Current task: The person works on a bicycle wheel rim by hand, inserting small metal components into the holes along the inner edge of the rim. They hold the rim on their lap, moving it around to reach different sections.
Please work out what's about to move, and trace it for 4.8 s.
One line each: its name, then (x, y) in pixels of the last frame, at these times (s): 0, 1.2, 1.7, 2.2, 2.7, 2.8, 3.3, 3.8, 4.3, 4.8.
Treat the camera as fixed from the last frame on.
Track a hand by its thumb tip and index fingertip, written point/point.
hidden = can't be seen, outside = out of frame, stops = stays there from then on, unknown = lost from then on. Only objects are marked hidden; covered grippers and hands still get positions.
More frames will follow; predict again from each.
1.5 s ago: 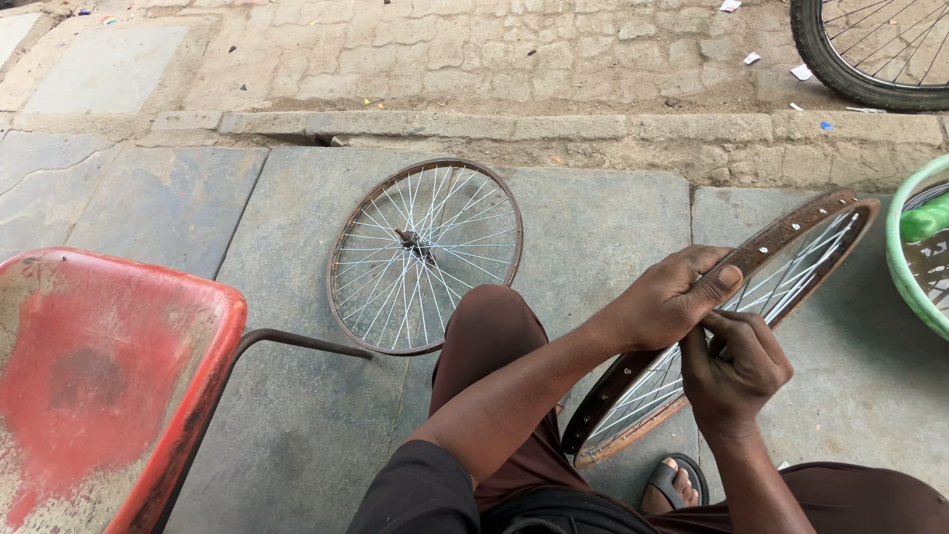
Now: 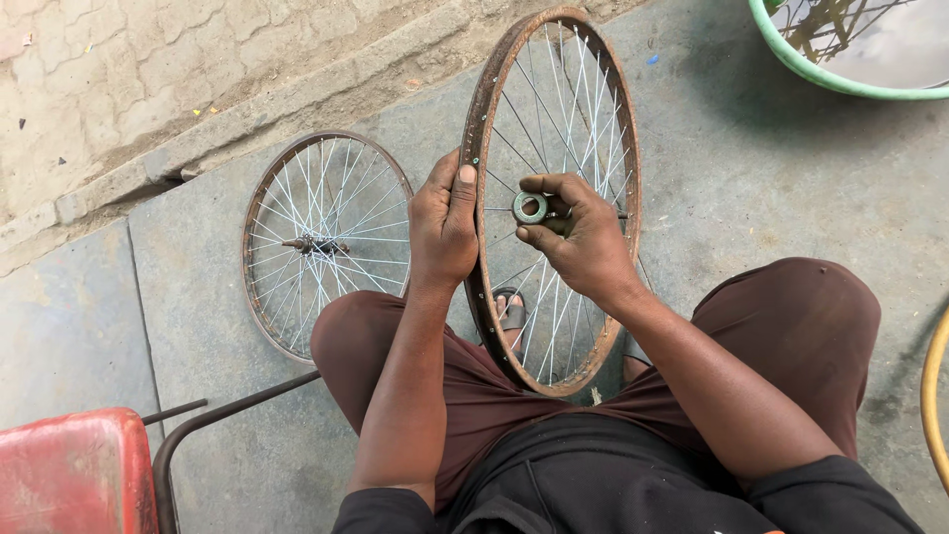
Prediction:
rusty spoked bicycle wheel: (552, 203) (581, 188) (579, 187) (571, 209) (557, 210) (562, 206) (567, 219) (554, 214) (563, 211) (553, 214)
small round metal spoke key: (529, 208) (512, 213) (505, 221) (551, 205) (553, 185) (555, 179) (606, 150) (543, 201) (561, 188) (539, 200)
left hand: (469, 165)/(478, 145) (496, 175)/(497, 145) (492, 169)/(496, 139) (517, 181)/(525, 134) (514, 185)/(517, 152) (518, 185)/(518, 149) (547, 202)/(539, 148) (510, 193)/(503, 148) (520, 193)/(516, 150) (504, 181)/(504, 144)
right hand: (521, 230)/(525, 186) (529, 205)/(496, 207) (499, 227)/(493, 204) (531, 219)/(549, 194) (559, 189)/(554, 176) (557, 179)/(550, 181) (618, 151)/(612, 155) (535, 214)/(547, 185) (572, 173)/(548, 186) (523, 206)/(513, 185)

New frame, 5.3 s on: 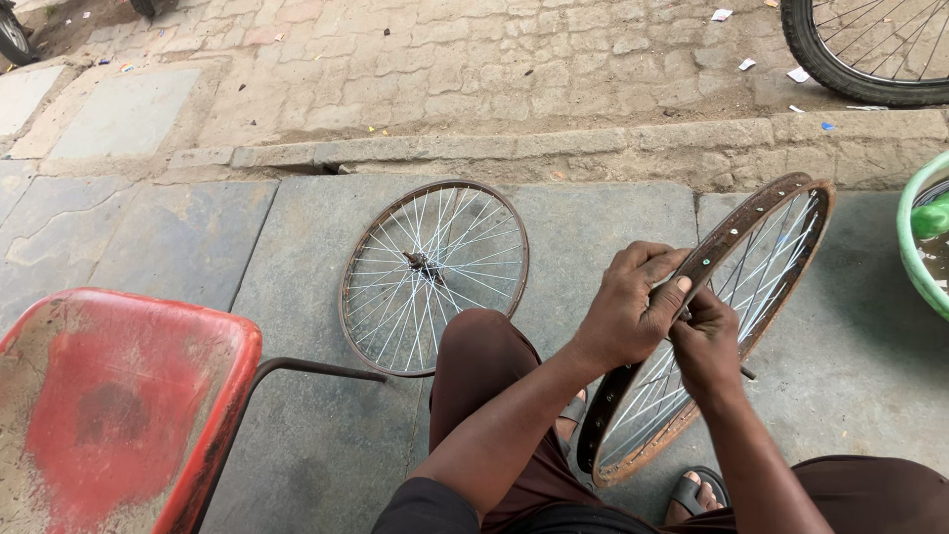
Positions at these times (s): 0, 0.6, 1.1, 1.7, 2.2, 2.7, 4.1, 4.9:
rusty spoked bicycle wheel: (706, 329) (700, 327) (704, 332) (710, 327) (734, 328) (725, 324) stops
small round metal spoke key: (684, 314) (676, 311) (689, 314) (717, 302) (693, 339) (702, 327) (682, 321) (682, 320)
left hand: (683, 282)/(687, 253) (678, 275)/(681, 249) (689, 282)/(694, 253) (686, 284)/(683, 263) (713, 295)/(722, 258) (707, 295)/(712, 258) (700, 292)/(699, 260) (694, 286)/(694, 256)
right hand: (659, 309)/(660, 296) (664, 313)/(661, 289) (658, 306)/(660, 296) (722, 309)/(723, 305) (680, 354)/(702, 327) (721, 318)/(684, 325) (678, 330)/(688, 315) (678, 335)/(691, 316)

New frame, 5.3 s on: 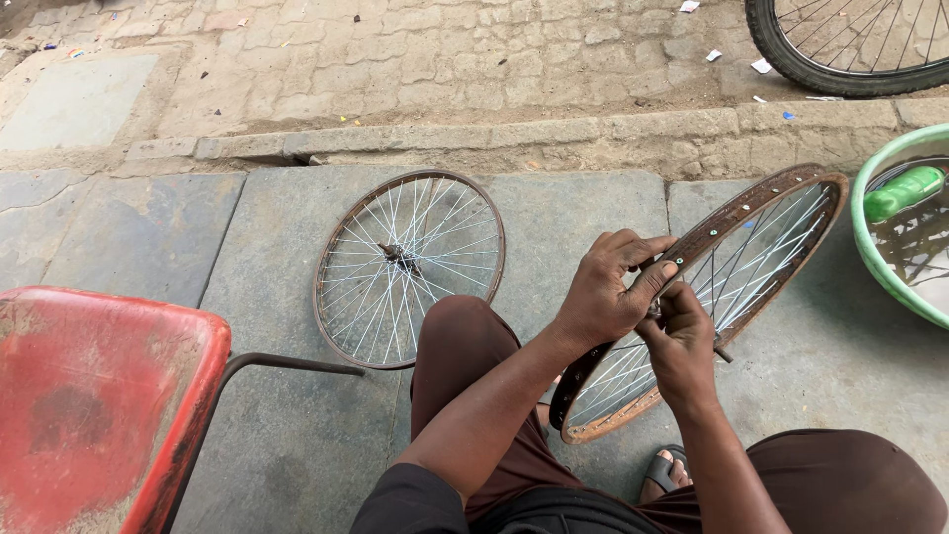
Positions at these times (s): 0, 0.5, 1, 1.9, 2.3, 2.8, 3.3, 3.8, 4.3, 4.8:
rusty spoked bicycle wheel: (700, 303) (705, 309) (712, 300) (704, 291) (707, 291) (726, 294) (686, 310) (678, 309) (683, 302) (684, 303)
small round metal spoke key: (655, 310) (661, 315) (650, 304) (622, 320) (638, 312) (683, 330) (654, 316) (642, 320) (652, 316) (662, 313)
left hand: (675, 270)/(673, 243) (677, 275)/(673, 253) (653, 261)/(655, 260) (655, 261)/(653, 240) (660, 267)/(659, 246) (682, 295)/(686, 255) (654, 273)/(657, 254) (650, 275)/(649, 255) (673, 276)/(665, 256) (667, 278)/(660, 257)
right hand: (631, 311)/(644, 298) (634, 313)/(643, 293) (666, 300)/(654, 302) (615, 336)/(625, 303) (633, 329)/(626, 316) (651, 320)/(655, 308) (676, 310)/(659, 298) (638, 324)/(626, 308) (660, 326)/(680, 306) (676, 310)/(671, 306)

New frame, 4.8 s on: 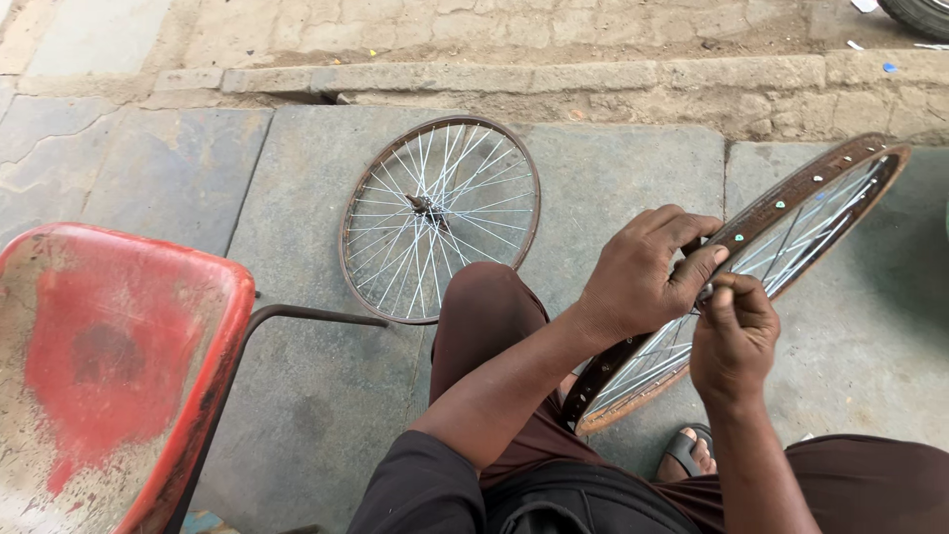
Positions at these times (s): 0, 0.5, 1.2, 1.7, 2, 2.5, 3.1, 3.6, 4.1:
rusty spoked bicycle wheel: (737, 285) (737, 284) (754, 281) (766, 273) (765, 275) (766, 275) (715, 291) (708, 293) (692, 291)
small round metal spoke key: (707, 291) (690, 289) (684, 297) (679, 303) (657, 302) (657, 303) (642, 332) (634, 324) (623, 319)
left hand: (720, 255)/(715, 230) (707, 244)/(704, 230) (723, 253)/(716, 230) (698, 223)/(708, 218) (685, 214)/(702, 221) (697, 221)/(702, 224) (624, 321)/(634, 280) (613, 323)/(630, 280) (599, 319)/(600, 283)
right hand: (724, 288)/(718, 283) (724, 291)/(707, 281) (689, 279)/(679, 271) (665, 316)/(698, 293) (653, 307)/(648, 294) (639, 316)/(655, 289) (627, 342)/(639, 312) (617, 343)/(642, 309) (608, 339)/(632, 307)

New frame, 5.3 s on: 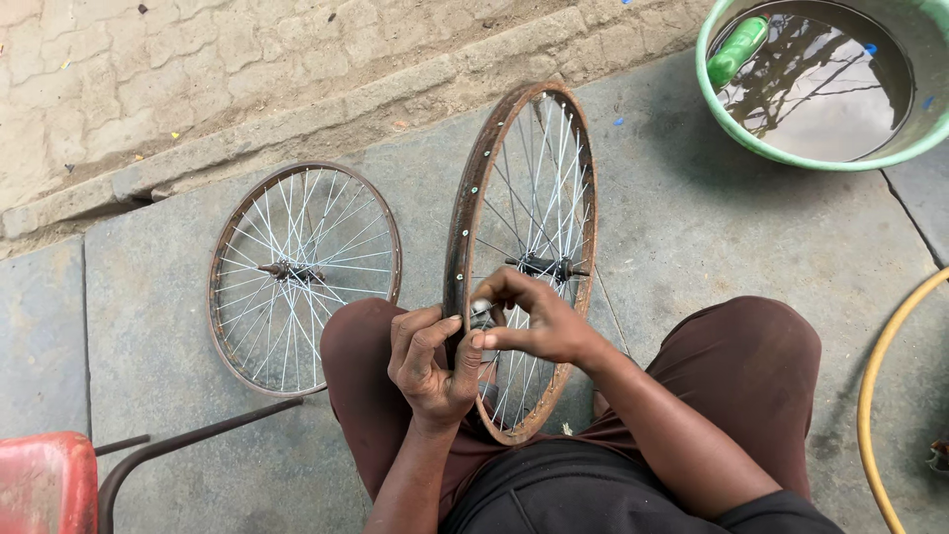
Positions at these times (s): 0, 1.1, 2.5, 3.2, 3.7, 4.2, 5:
rusty spoked bicycle wheel: (522, 263) (520, 246) (572, 248) (575, 240) (570, 240) (574, 240) (567, 247)
small round metal spoke key: (482, 316) (479, 311) (513, 257) (494, 271) (493, 270) (510, 265) (507, 286)
left hand: (485, 330)/(461, 325) (433, 326)/(431, 297) (478, 247)/(481, 217) (488, 256)/(491, 221) (481, 251)/(487, 220) (487, 249)/(499, 220) (467, 240)/(483, 214)
right hand: (476, 343)/(480, 310) (483, 323)/(490, 303) (503, 280)/(515, 246) (483, 288)/(486, 267) (482, 276)/(479, 264) (493, 267)/(490, 253) (502, 312)/(509, 276)

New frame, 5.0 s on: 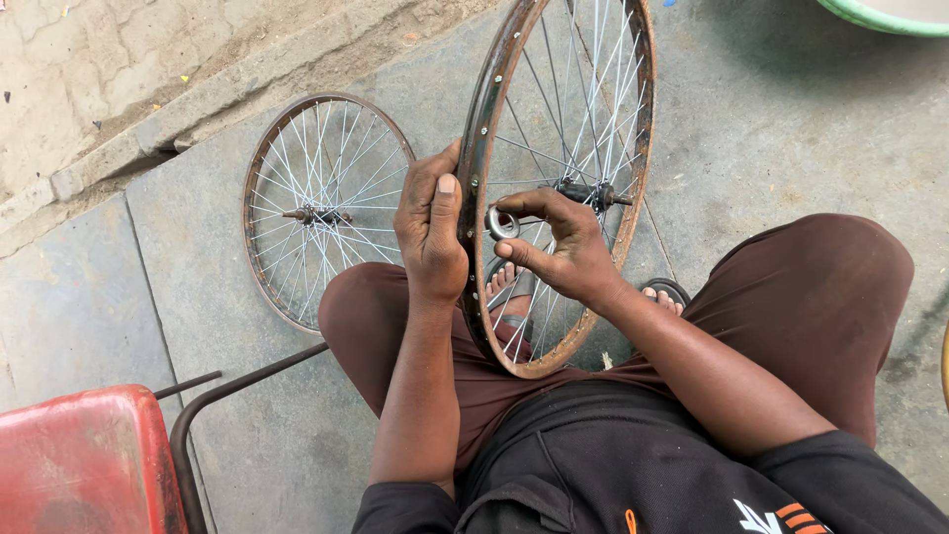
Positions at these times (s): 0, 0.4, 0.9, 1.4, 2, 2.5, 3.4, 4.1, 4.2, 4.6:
rusty spoked bicycle wheel: (559, 171) (561, 164) (554, 166) (540, 200) (539, 204) (533, 209) (528, 200) stops
left hand: (443, 178)/(458, 145) (453, 179)/(465, 147) (452, 177)/(463, 145) (466, 185)/(462, 149) (479, 198)/(472, 144) (467, 180)/(455, 134) stops
right hand: (497, 252)/(503, 210) (505, 231)/(488, 232) (487, 244)/(488, 224) (490, 246)/(488, 220) (506, 245)/(491, 208) (498, 231)/(488, 204) (496, 230)/(504, 197) (488, 234)/(481, 213) (488, 247)/(488, 224) (492, 239)/(505, 202)

